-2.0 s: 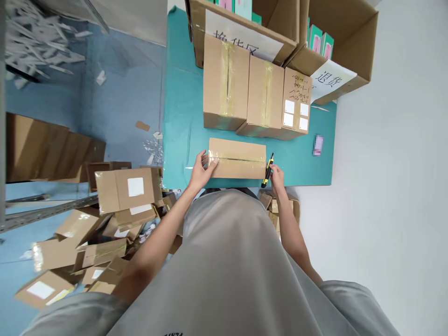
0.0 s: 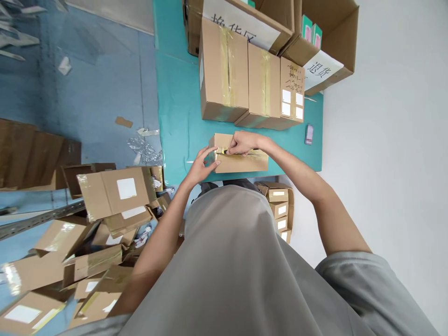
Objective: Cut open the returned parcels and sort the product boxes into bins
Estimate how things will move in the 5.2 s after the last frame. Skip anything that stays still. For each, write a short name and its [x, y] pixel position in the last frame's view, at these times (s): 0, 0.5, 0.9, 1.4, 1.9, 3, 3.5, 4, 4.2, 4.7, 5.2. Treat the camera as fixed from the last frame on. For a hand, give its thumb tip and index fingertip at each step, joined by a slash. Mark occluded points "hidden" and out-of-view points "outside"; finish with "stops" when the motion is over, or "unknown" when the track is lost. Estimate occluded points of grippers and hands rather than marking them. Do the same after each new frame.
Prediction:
small taped cardboard parcel: [240, 154] [240, 154] [239, 152] [244, 153] [239, 153] [261, 153] stops
yellow and black utility knife: [230, 152] [264, 153] [280, 152] [282, 155] [283, 158] [286, 156] [258, 161] [251, 158] stops
left hand: [220, 163]/[217, 149] [219, 161]/[214, 148] [220, 158]/[212, 146] [231, 144]/[221, 145] [223, 144]/[212, 146] [240, 140]/[237, 136] [248, 144]/[246, 136] stops
right hand: [226, 156]/[237, 156] [259, 159]/[267, 155] [275, 159]/[282, 157] [280, 158]/[280, 159] [275, 157]/[278, 159] [280, 158]/[280, 154] [259, 165]/[256, 153] [254, 165]/[252, 153] stops

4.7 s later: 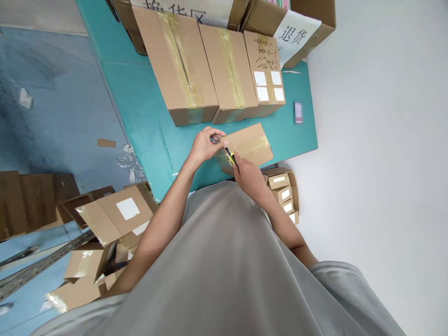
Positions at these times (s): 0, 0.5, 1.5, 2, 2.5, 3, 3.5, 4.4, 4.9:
yellow and black utility knife: [231, 158] [231, 158] [230, 159] [229, 158] [231, 163] [232, 165] [233, 168] [279, 142] [271, 140]
left hand: [226, 144]/[224, 136] [226, 144]/[224, 136] [226, 144]/[224, 137] [227, 145]/[224, 137] [226, 145]/[223, 138] [225, 144]/[223, 138] [224, 144]/[223, 139] [251, 139]/[247, 133] [263, 142]/[264, 139]
right hand: [236, 165]/[233, 151] [235, 166]/[233, 152] [237, 166]/[233, 152] [238, 168]/[232, 152] [239, 174]/[234, 158] [243, 179]/[236, 163] [245, 180]/[237, 165] [281, 145]/[277, 133] [276, 145]/[268, 134]

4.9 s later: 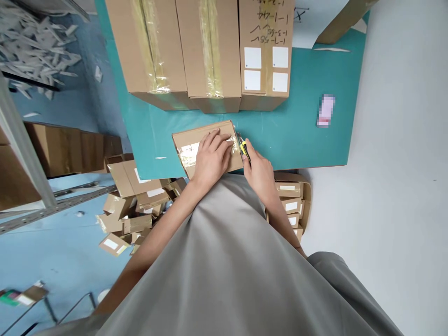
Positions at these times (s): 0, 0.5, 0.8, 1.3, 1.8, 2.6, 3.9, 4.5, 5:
small taped cardboard parcel: [207, 149] [205, 149] [206, 149] [207, 150] [195, 153] [227, 144] [215, 148] stops
yellow and black utility knife: [244, 147] [239, 144] [241, 150] [244, 166] [262, 146] hidden [198, 152] [205, 149] [267, 144]
left hand: [230, 149]/[235, 144] [229, 147]/[234, 142] [230, 148]/[233, 143] [229, 149]/[233, 143] [178, 154]/[149, 138] [190, 142]/[195, 142] [193, 159]/[193, 142] stops
right hand: [246, 156]/[245, 138] [242, 155]/[241, 131] [245, 162]/[243, 136] [247, 179]/[248, 160] [255, 146]/[254, 150] unknown

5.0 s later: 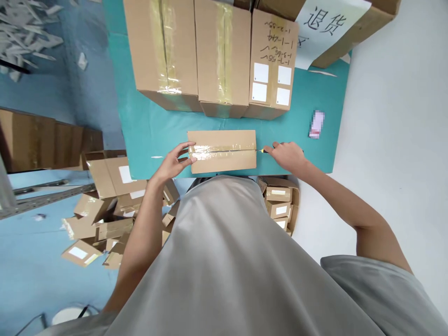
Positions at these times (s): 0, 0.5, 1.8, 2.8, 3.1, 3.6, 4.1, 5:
small taped cardboard parcel: [223, 151] [203, 150] [200, 155] [204, 154] [203, 155] [202, 154] [204, 154] [209, 160]
yellow and black utility knife: [269, 150] [257, 157] [228, 163] [177, 166] [179, 177] [192, 195] [190, 191] [243, 157]
left hand: [198, 159]/[196, 145] [170, 160]/[164, 145] [180, 147]/[182, 133] [181, 147]/[186, 134] [180, 147]/[185, 135] [177, 153]/[180, 133] [181, 163]/[177, 136] [187, 171]/[181, 143]
right hand: [277, 152]/[268, 149] [247, 152]/[251, 157] [214, 170]/[222, 153] [179, 182]/[183, 161] [180, 193]/[187, 172] [189, 201]/[195, 183] [197, 203]/[194, 182] [237, 163]/[243, 148]

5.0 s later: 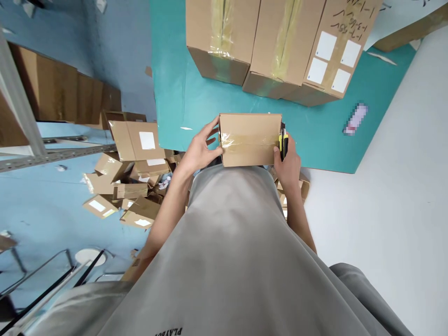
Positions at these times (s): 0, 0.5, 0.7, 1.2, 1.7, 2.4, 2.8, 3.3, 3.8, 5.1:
yellow and black utility knife: [283, 143] [283, 143] [284, 143] [285, 151] [281, 143] [279, 158] [280, 153] [279, 162] [281, 163] [294, 140]
left hand: [229, 147]/[224, 117] [224, 142]/[223, 119] [222, 139]/[214, 108] [276, 148]/[282, 143] [275, 148]/[277, 143] [270, 150]/[275, 145] [270, 149]/[275, 144] [269, 148]/[275, 143] [271, 147]/[275, 142] [273, 144]/[273, 137]
right hand: [276, 148]/[284, 133] [279, 148]/[284, 133] [279, 146]/[284, 133] [284, 156]/[284, 141] [280, 155]/[284, 140] [277, 169]/[281, 153] [276, 164]/[284, 146] [277, 173]/[282, 159] [281, 167]/[285, 153] [280, 136]/[275, 124]

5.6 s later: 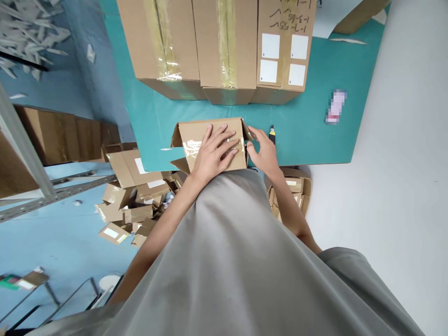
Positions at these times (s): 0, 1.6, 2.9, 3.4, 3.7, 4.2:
small taped cardboard parcel: [211, 146] [216, 135] [217, 139] [215, 142] [217, 136] [217, 138]
left hand: [239, 152]/[240, 142] [184, 135]/[180, 132] [211, 158]/[210, 144] [197, 154]/[191, 136] [222, 145]/[226, 131] [226, 137]/[222, 128]
right hand: [249, 142]/[245, 127] [252, 123]/[250, 126] [232, 132]/[244, 106] [252, 137]/[248, 134] [246, 137]/[250, 129] [249, 142]/[253, 130]

